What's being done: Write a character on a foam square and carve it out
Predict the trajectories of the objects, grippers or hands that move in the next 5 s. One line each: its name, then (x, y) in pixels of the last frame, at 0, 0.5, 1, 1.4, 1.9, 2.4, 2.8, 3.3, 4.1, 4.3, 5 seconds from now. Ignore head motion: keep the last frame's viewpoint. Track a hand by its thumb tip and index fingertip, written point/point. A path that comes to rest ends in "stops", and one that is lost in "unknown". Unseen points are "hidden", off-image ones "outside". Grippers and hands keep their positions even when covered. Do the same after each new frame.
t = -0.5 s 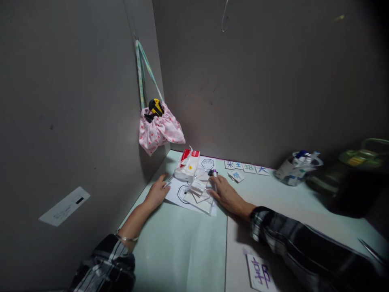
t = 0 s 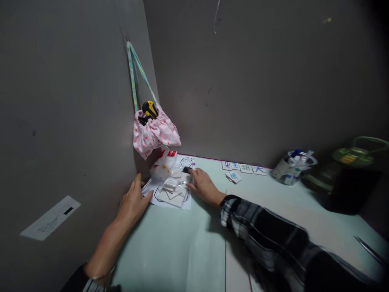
uncapped white marker with purple band: (194, 166) (236, 165) (192, 155) (217, 160) (215, 161) (195, 151) (187, 151) (192, 152) (231, 158) (238, 162) (256, 158)
silver craft knife: (146, 192) (174, 226) (177, 233) (182, 239) stops
foam square with small teal marking: (233, 177) (229, 175) (187, 163) (183, 164) (183, 164) (183, 164) hidden hidden hidden hidden hidden
foam square with purple 米 character: (227, 165) (227, 165) (227, 165) (219, 165) (210, 164) (199, 164) (181, 163) stops
left hand: (151, 189)/(143, 175) (175, 232)/(179, 215) (176, 236)/(183, 222) (175, 241)/(187, 225) (173, 244)/(187, 226) stops
right hand: (188, 182)/(189, 173) (225, 176)/(227, 170) (186, 165)/(187, 158) (216, 171)/(214, 165) (218, 172)/(216, 168) (196, 164)/(194, 159) (182, 166)/(182, 160) (188, 166)/(188, 159) (233, 171)/(231, 166) (240, 173)/(238, 169) (252, 173)/(252, 168)

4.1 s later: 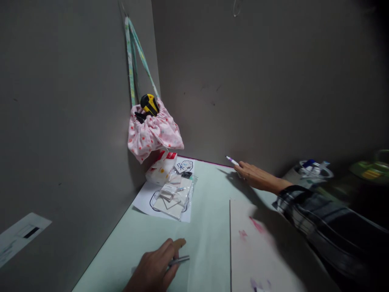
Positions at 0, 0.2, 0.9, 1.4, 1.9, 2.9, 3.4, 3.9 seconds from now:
uncapped white marker with purple band: (235, 164) (242, 168) (263, 165) (267, 166) (247, 175) (200, 174) (196, 165) (243, 188)
silver craft knife: (179, 260) (179, 262) (179, 262) (180, 262) (180, 262) (183, 269) (178, 247) (176, 245)
foam square with blue 王 character: (239, 173) (239, 173) (239, 173) (248, 188) (243, 188) (176, 169) (176, 169) hidden
foam square with green character: hidden hidden hidden (256, 183) hidden hidden (193, 174) (185, 168)
foam square with blue 大 character: hidden hidden (257, 180) (259, 181) (233, 178) (186, 171) (186, 171) hidden
left hand: (167, 264)/(185, 245) (167, 265)/(185, 245) (167, 265)/(185, 246) (167, 266)/(186, 247) (167, 266)/(186, 248) (169, 275)/(187, 250) (167, 262)/(182, 241) (169, 251)/(180, 239)
right hand: (237, 178)/(235, 173) (244, 181)/(242, 176) (257, 182)/(257, 176) (252, 183)/(258, 179) (240, 187)/(241, 182) (196, 186)/(195, 180) (189, 178)/(189, 172) (237, 206)/(231, 196)

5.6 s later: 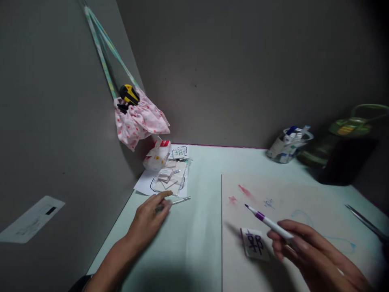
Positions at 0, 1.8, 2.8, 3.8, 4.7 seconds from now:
uncapped white marker with purple band: hidden outside outside (370, 240) (310, 123)
black smartphone: (346, 161) (386, 154) (349, 160) stops
left hand: (169, 204)/(172, 194) (191, 219)/(195, 208) outside/(241, 287) outside/(228, 276) (223, 274)/(224, 251)

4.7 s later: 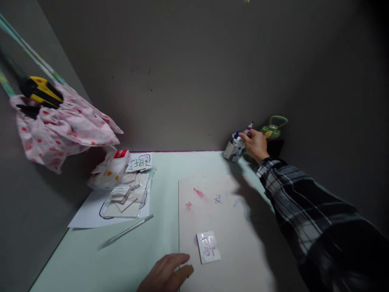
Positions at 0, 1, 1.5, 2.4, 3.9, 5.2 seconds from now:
uncapped white marker with purple band: (247, 130) (234, 164) (232, 164) (237, 163) (242, 135) (243, 134)
right hand: (240, 133)/(243, 132) (237, 169)/(237, 165) (236, 170)/(237, 166) (236, 166)/(237, 164) (238, 139)/(240, 137) (236, 141)/(236, 141)

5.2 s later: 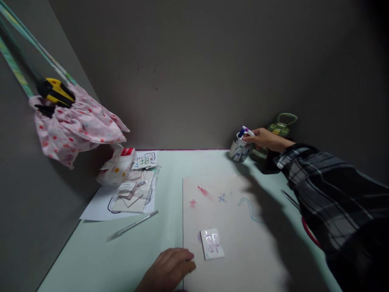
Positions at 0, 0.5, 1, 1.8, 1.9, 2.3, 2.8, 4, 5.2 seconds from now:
uncapped white marker with purple band: (250, 132) (258, 125) (274, 114) (268, 115) (262, 120) (257, 129) (250, 132) hidden (206, 229)
clear plastic jar: (239, 148) (239, 148) (239, 148) (239, 148) (239, 148) (239, 148) (245, 149) hidden (111, 227)
dark blue marker pen: hidden hidden (256, 137) (254, 131) (251, 134) hidden hidden hidden (164, 225)
left hand: outside/(195, 267) outside/(196, 268) outside/(193, 267) outside/(195, 267) outside/(194, 266) outside/(195, 267) outside/(196, 267) (172, 277)/(161, 211) (88, 237)/(71, 200)
right hand: (242, 139)/(242, 140) (248, 131)/(249, 129) (259, 121)/(260, 120) (256, 123)/(257, 124) (254, 126)/(256, 127) (250, 138)/(253, 138) (246, 138)/(249, 138) unknown

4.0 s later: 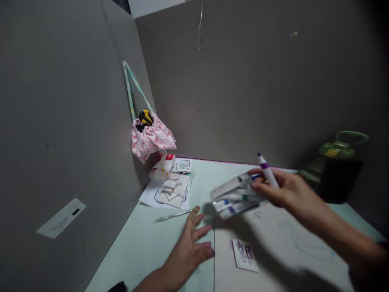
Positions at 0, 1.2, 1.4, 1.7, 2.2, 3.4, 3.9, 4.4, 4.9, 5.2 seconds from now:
uncapped white marker with purple band: hidden (240, 231) (238, 230) (239, 216) (232, 206) (242, 213) stops
clear plastic jar: hidden (164, 209) (145, 209) (134, 204) (133, 200) (143, 205) (143, 203) (145, 206) (149, 208) (157, 213)
dark blue marker pen: hidden (197, 225) (190, 220) stops
white marker with green band: hidden (203, 258) (207, 279) stops
white marker with salmon band: hidden (209, 257) (216, 265) stops
bunch of white markers with colored bands: hidden (186, 239) (185, 244) (181, 248) (181, 248) (197, 241) (197, 242) (198, 250) (204, 244) (221, 232)
left hand: (213, 251)/(199, 207) (158, 206)/(147, 182) (136, 203)/(126, 186) (116, 200)/(117, 189) (120, 202)/(136, 192) (121, 207)/(136, 198) (121, 206)/(137, 198) (123, 206)/(139, 199) (128, 207)/(145, 201) (136, 209)/(152, 204)

